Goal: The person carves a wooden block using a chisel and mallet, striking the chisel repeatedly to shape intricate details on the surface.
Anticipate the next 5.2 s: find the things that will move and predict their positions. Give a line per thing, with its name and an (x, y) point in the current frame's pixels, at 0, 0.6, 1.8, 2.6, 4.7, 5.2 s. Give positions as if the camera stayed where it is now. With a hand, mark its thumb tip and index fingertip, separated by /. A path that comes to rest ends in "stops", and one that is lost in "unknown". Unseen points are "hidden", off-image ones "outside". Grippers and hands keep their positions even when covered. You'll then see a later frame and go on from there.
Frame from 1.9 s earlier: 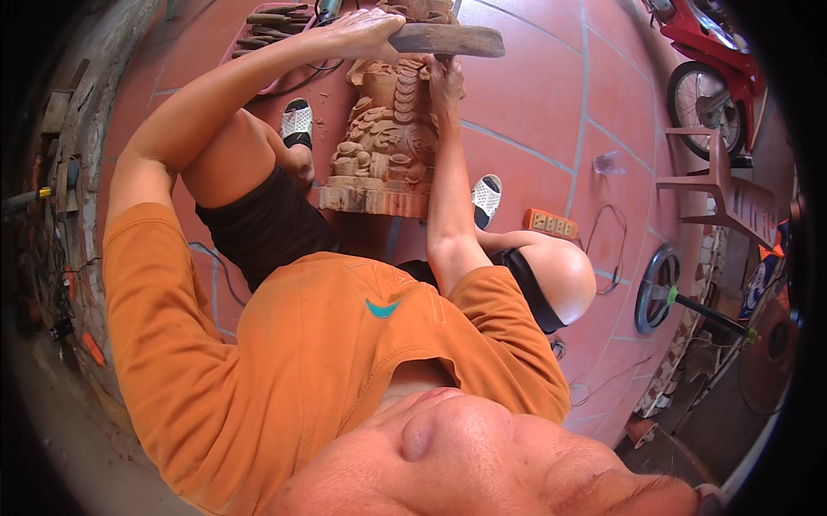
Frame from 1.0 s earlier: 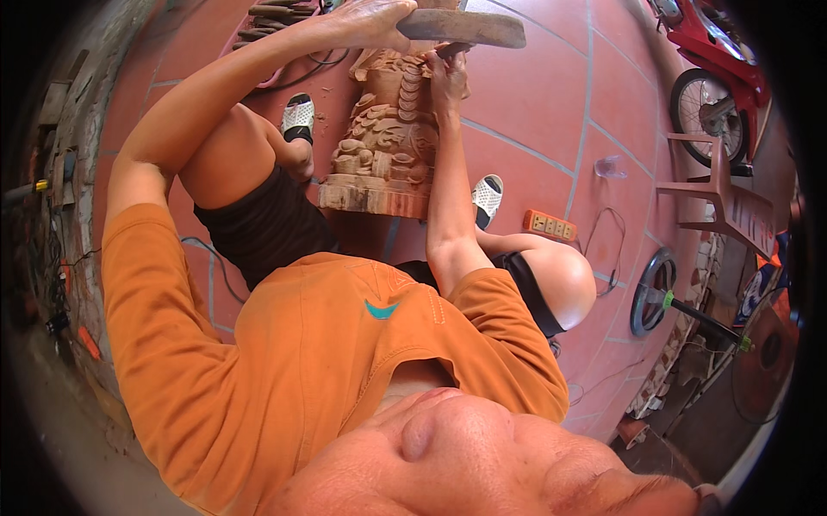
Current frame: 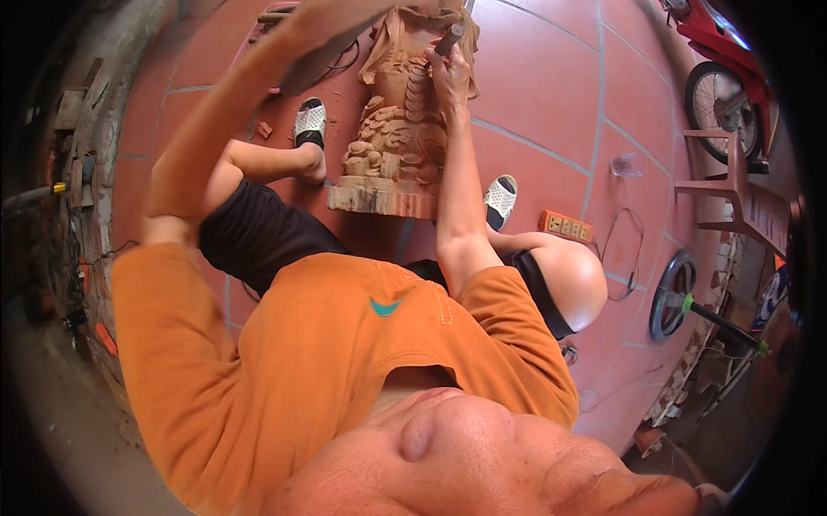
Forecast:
long flat wooden mallet: (346, 28) (339, 28) (369, 38) (366, 39) (336, 44) (317, 45)
dark-handled carving chisel: (446, 44) (433, 36) (425, 39) (436, 37) (410, 36) (399, 34)
left hand: outside (356, 56)/(350, 38) (380, 58)/(360, 31) (382, 61)/(359, 32) (371, 46)/(359, 30) (350, 30)/(343, 21)
right hand: (419, 47)/(427, 42) (419, 43)/(423, 42) (411, 46)/(418, 41) (418, 46)/(421, 42) (398, 47)/(406, 35) (395, 46)/(400, 32)

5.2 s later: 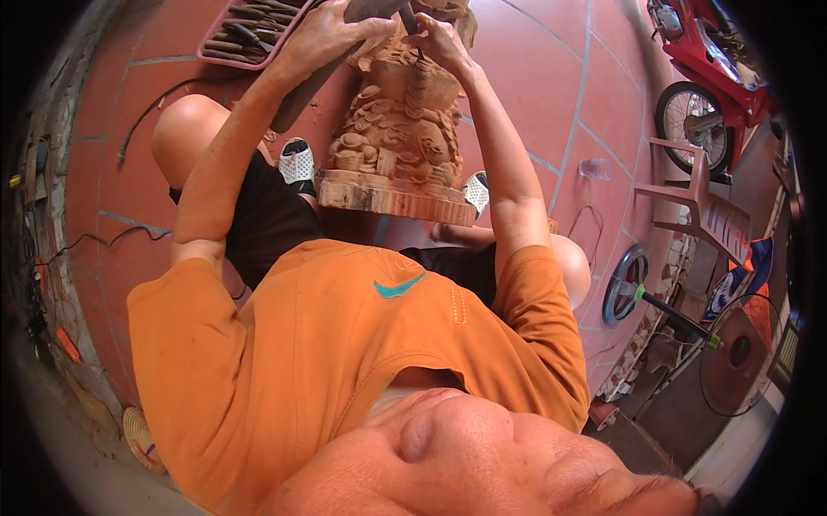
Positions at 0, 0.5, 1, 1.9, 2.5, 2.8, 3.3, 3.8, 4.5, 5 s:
dark-handled carving chisel: (411, 26) (407, 28) (409, 24) (436, 22) (412, 23) (411, 23) (433, 22) (420, 23) (416, 23) (443, 28)
left hand: (392, 21)/(379, 7) (381, 50)/(358, 24) (389, 35)/(374, 33) (393, 32)/(393, 26) (395, 27)/(386, 15) (394, 35)/(381, 25) (391, 35)/(384, 25) (396, 34)/(393, 27) (389, 16)/outside (388, 29)/(375, 12)
right hand: (404, 37)/(412, 24) (400, 39)/(410, 26) (406, 39)/(409, 24) (423, 35)/(427, 22) (405, 38)/(410, 26) (404, 39)/(412, 25) (422, 36)/(422, 22) (413, 39)/(411, 24) (410, 35)/(410, 25) (430, 34)/(431, 30)

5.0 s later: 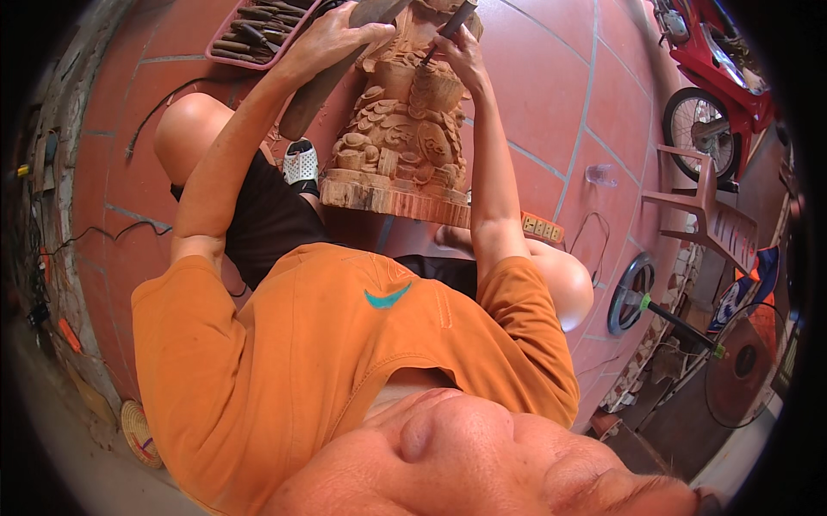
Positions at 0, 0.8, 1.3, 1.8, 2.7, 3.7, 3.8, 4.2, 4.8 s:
long flat wooden mallet: (349, 35) (370, 36) (370, 38) (366, 32) (361, 36) (373, 41) (374, 39) (382, 45) (381, 39)
dark-handled carving chisel: (447, 30) (440, 29) (440, 29) (427, 28) (449, 32) (438, 35) (438, 34) (440, 38) (455, 38)
left hand: (389, 28)/(378, 12) (412, 35)/(394, 6) (409, 35)/(392, 3) (408, 30)/(385, 2) (402, 34)/(386, 9) (410, 48)/(389, 21) (414, 36)/(401, 6) (412, 55)/(388, 28) (424, 42)/(407, 13)
right hand: (434, 36)/(436, 32) (429, 42)/(431, 30) (428, 40)/(429, 29) (421, 41)/(419, 26) (436, 43)/(435, 33) (430, 45)/(432, 32) (430, 46)/(431, 33) (430, 43)/(433, 35) (439, 45)/(440, 41)

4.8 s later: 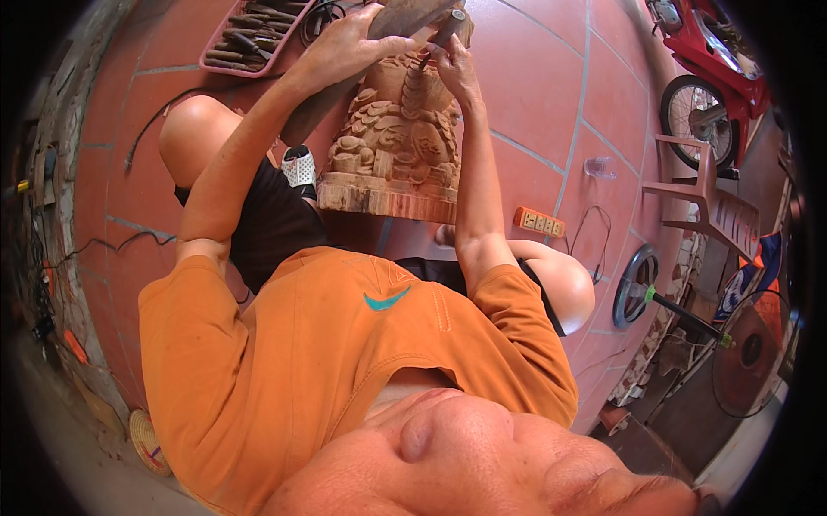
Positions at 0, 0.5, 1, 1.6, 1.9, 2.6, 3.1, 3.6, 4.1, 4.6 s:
long flat wooden mallet: (368, 41) (379, 49) (374, 45) (371, 46) (375, 44) (388, 51) (379, 48) (378, 44) (383, 44) (354, 36)
dark-handled carving chisel: (445, 36) (438, 43) (442, 38) (453, 39) (450, 40) (458, 44) (485, 54) (465, 49) (462, 51) (480, 60)
left hand: (411, 42)/(393, 14) (408, 62)/(388, 27) (404, 58)/(384, 25) (410, 52)/(391, 20) (416, 50)/(399, 16) (421, 61)/(403, 27) (413, 60)/(391, 24) (416, 55)/(399, 22) (422, 56)/(404, 24) (388, 12)/(389, 8)
right hand: (429, 44)/(431, 40) (426, 46)/(427, 39) (429, 45)/(430, 40) (440, 45)/(440, 42) (435, 46)/(434, 42) (439, 49)/(436, 46) (467, 51)/(463, 51) (447, 51)/(447, 49) (443, 54)/(443, 52) (462, 55)/(459, 54)

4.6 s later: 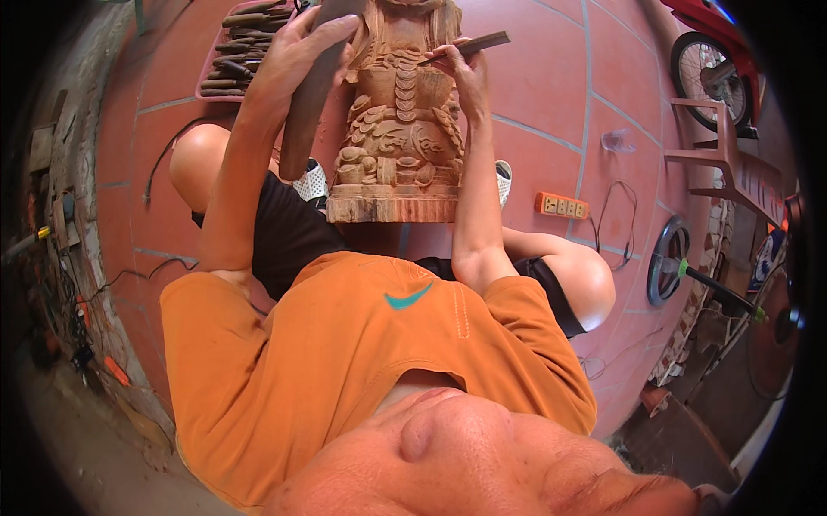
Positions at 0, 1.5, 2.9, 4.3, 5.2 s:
long flat wooden mallet: (323, 54) (319, 47) (334, 47) (361, 62) (379, 69)
dark-handled carving chisel: (469, 48) (483, 52) (456, 45) (447, 45) (438, 56)
left hand: (349, 24)/(353, 17) (338, 44)/(336, 43) (353, 50)/(346, 49) (389, 70)/(367, 38) (400, 79)/(380, 43)
right hand: (449, 46)/(446, 46) (467, 49)/(473, 41) (438, 53)/(444, 37) (435, 56)/(432, 43) (436, 61)/(429, 47)

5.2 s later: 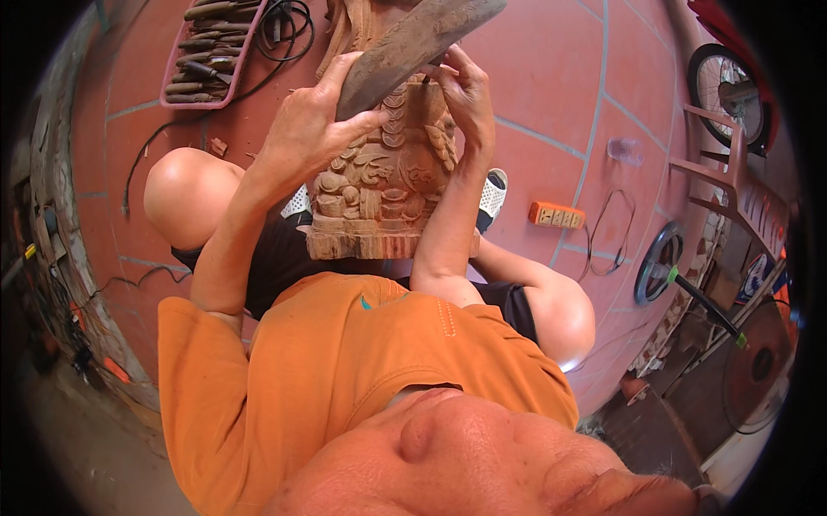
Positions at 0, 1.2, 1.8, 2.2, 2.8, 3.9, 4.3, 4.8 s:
dark-handled carving chisel: (437, 62) (439, 66) (474, 56) (460, 52) (454, 56) (452, 58) (446, 51) (488, 61)
left hand: (386, 113)/(362, 57) (404, 115)/(379, 54) (396, 107)/(367, 49) (407, 113)/(383, 51) (405, 112)/(379, 54) (404, 114)/(383, 59) (406, 106)/(380, 45) (397, 108)/(364, 53)
right hand: (433, 67)/(426, 49) (440, 71)/(435, 54) (456, 60)/(458, 51) (456, 68)/(449, 49) (441, 61)/(444, 49) (438, 61)/(441, 49) (437, 63)/(439, 47) (470, 60)/(473, 54)

